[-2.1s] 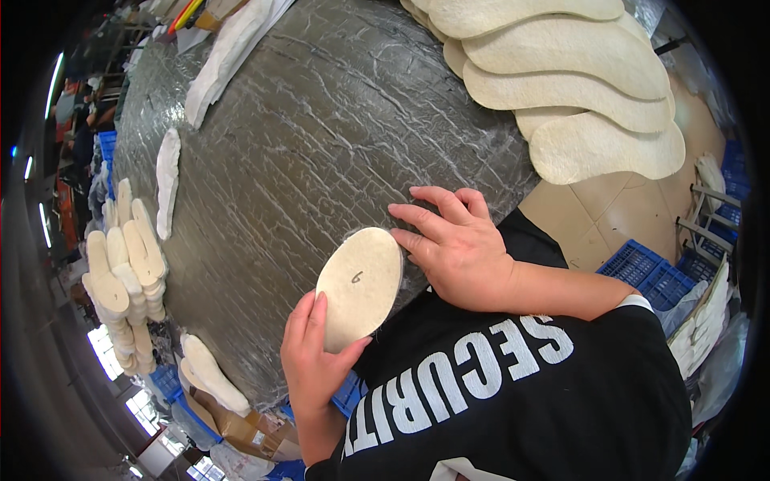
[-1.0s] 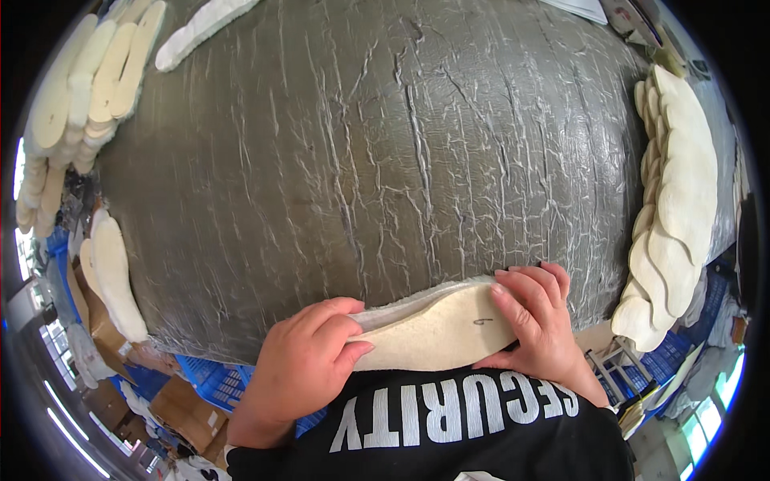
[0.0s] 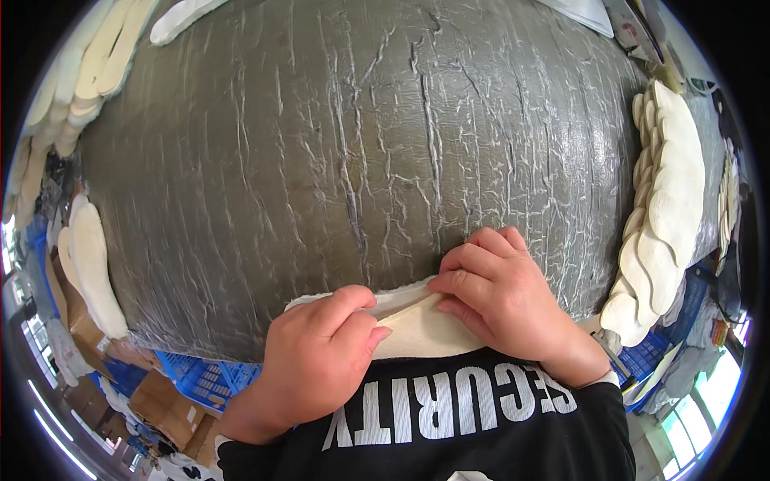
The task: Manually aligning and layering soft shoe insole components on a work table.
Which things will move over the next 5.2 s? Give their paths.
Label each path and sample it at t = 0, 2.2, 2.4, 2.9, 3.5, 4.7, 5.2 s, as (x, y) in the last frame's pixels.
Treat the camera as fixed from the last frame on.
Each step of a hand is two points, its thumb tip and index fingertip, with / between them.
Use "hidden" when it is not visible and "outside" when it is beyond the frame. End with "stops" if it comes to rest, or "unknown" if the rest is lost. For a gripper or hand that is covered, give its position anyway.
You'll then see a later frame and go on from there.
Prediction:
cream felt insole marked 6: (415, 331) (467, 318) (514, 325) (454, 318) (454, 313) (450, 314) (456, 323)
white fleece insole liner: (395, 297) (423, 280) (429, 279) (384, 290) (381, 291) (384, 292) (386, 302)
left hand: (381, 336)/(364, 331) (349, 280)/(347, 280) (328, 271)/(322, 271) (360, 302)/(368, 302) (372, 312)/(375, 313) (366, 314)/(373, 312) (356, 312)/(362, 310)
right hand: (449, 309)/(442, 288) (467, 282)/(460, 270) (550, 274)/(536, 266) (423, 281)/(417, 270) (419, 278)/(417, 265) (420, 291)/(425, 280) (411, 310)/(414, 301)

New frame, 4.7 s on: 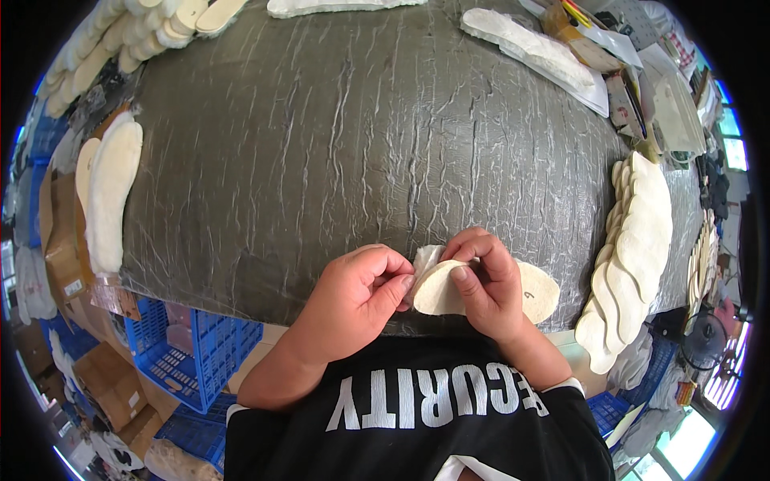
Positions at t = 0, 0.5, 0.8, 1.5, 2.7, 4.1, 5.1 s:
cream felt insole marked 6: (469, 291) (477, 295) (478, 294) (482, 295) (442, 299) (439, 303) (444, 309)
white fleece insole liner: (425, 262) (429, 267) (426, 271) (407, 282) (427, 324) (423, 315) (436, 318)
left hand: (407, 278)/(410, 281) (408, 268)/(404, 275) (407, 273)/(406, 284) (418, 301)/(408, 280) (426, 341)/(405, 254) (393, 302)/(392, 300) (418, 315)/(422, 318)
right hand: (448, 270)/(454, 262) (441, 283)/(448, 271) (433, 291)/(441, 279) (426, 292)/(436, 275) (430, 267)/(423, 271) (442, 332)/(461, 308) (450, 328)/(459, 314)

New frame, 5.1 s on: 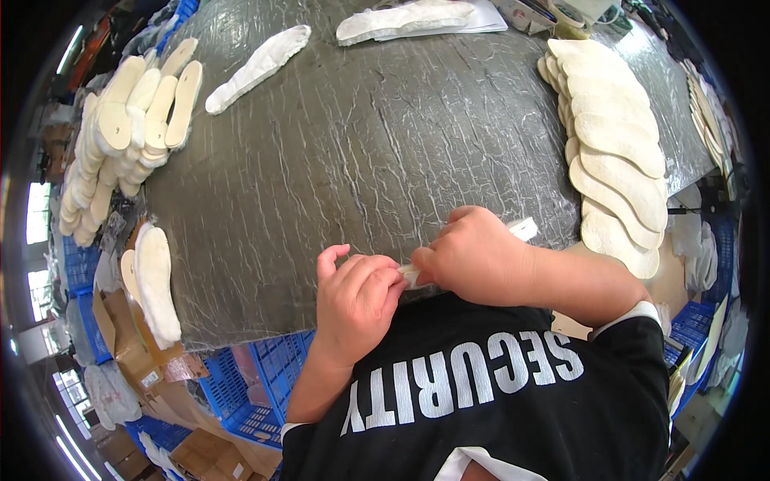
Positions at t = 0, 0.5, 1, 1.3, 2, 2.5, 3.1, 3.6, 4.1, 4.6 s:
cream felt insole marked 6: (415, 267) (420, 233) (421, 237) (426, 238) (441, 251) (444, 227) (430, 192) (435, 202) (454, 192) (439, 205)
white fleece insole liner: (411, 278) (415, 274) (418, 271) (420, 269) (427, 273) hidden hidden hidden (434, 190) (417, 192)
left hand: (394, 280)/(392, 279) (399, 277)/(394, 270) (404, 270)/(390, 215) (399, 282)/(386, 240) (409, 281)/(408, 269) (410, 269)/(413, 252) (419, 255)/(417, 243) (420, 263)/(405, 239) (420, 271)/(396, 259) (422, 229)/(406, 234)
right hand: (433, 283)/(437, 267) (431, 271)/(433, 242) (411, 256)/(401, 203) (458, 257)/(435, 235) (471, 253)/(453, 240) (450, 261)/(441, 237) (422, 231)/(412, 212) (442, 218)/(424, 205) (469, 206)/(440, 193) (450, 232)/(424, 219)

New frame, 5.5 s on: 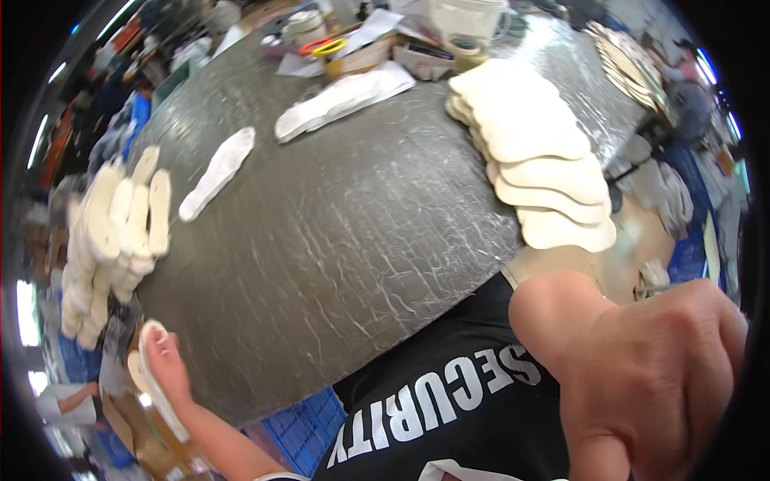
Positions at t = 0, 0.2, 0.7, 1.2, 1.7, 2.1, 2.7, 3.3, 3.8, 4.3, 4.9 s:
cream felt insole marked 6: (160, 375) (178, 368) stops
second cream felt insole marked 6: (538, 141) (538, 141) (538, 141) (538, 135) (496, 140) (220, 280) (215, 287) (326, 267) (389, 296) (390, 293) (387, 289)
second white fleece insole liner: (218, 172) (218, 172) (218, 172) (218, 172) (218, 172) (218, 172) (264, 208) (395, 283) (412, 250) (412, 252) (429, 282)
left hand: (167, 338)/(153, 328) (245, 300)/(228, 279) (372, 273)/(370, 245) (504, 221)/(512, 191) (428, 149)/(487, 143) (214, 295)/(226, 259) (208, 303)/(219, 268) (308, 333)/(297, 295) (357, 353)/(353, 305) (351, 348)/(357, 299) (349, 341)/(348, 296)

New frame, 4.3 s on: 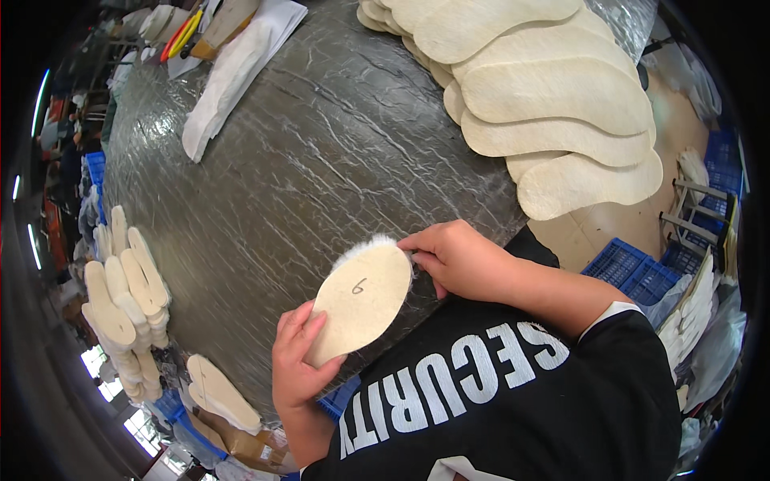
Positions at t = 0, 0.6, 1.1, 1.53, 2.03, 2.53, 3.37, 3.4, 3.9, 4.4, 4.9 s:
second cream felt insole marked 6: (350, 309) (343, 309) (311, 317) (332, 315) (335, 311) (339, 307) (358, 266) (358, 266) (365, 263) (373, 259) (364, 273)
second white fleece insole liner: (367, 244) (397, 277) (362, 291) (386, 261) (390, 263) (396, 261) (412, 228) (413, 228) (400, 193) (405, 186) (357, 243)
left hand: (336, 360)/(323, 315) (326, 364)/(313, 315) (311, 384)/(283, 315) (327, 368)/(300, 313) unknown
right hand: (418, 261)/(399, 250) (414, 263)/(399, 239) (395, 251)/(398, 253) (383, 243)/(376, 250) (381, 242)/(380, 252) (387, 238)/(382, 247) (409, 202)/(395, 190) (410, 202)/(395, 189) (407, 228)/(404, 187) (420, 225)/(412, 185) (455, 235)/(440, 190)

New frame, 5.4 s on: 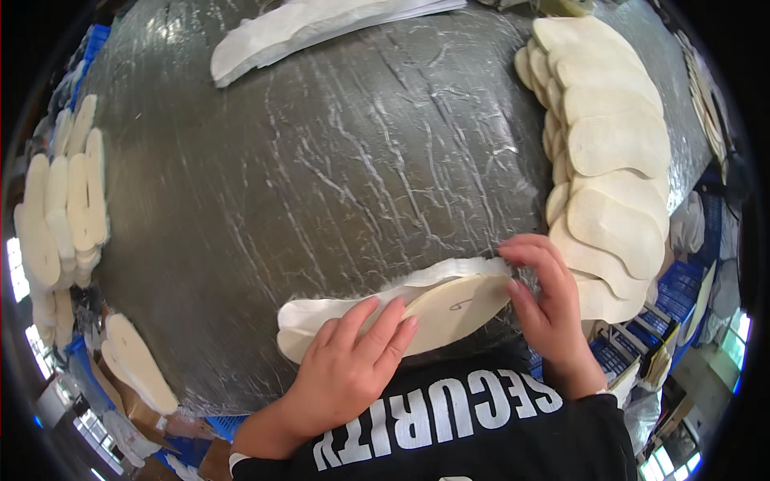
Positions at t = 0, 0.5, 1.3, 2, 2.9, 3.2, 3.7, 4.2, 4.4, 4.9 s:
second cream felt insole marked 6: (403, 322) (408, 325) (407, 327) (410, 325) (415, 330) (415, 326) (420, 326) (420, 327) (413, 332) (410, 330)
second white fleece insole liner: (387, 292) (391, 296) (386, 294) (391, 291) (395, 295) (398, 291) (430, 301) (428, 311) (417, 306) (416, 304)
left hand: (386, 367)/(408, 325) (386, 355)/(409, 329) (385, 351)/(411, 327) (390, 344)/(409, 327) (422, 365)/(420, 332) (417, 334)/(424, 323) (421, 329)/(423, 318) (417, 339)/(419, 329) (404, 342)/(406, 326) (413, 332)/(405, 323)
right hand: (510, 287)/(507, 255) (465, 273)/(464, 267) (461, 287)/(458, 283) (452, 286)/(460, 293) (453, 300)/(461, 283) (452, 296)/(462, 279) (456, 301)/(465, 284) (463, 340)/(450, 292) (473, 329)/(458, 287) (470, 322)/(453, 279)

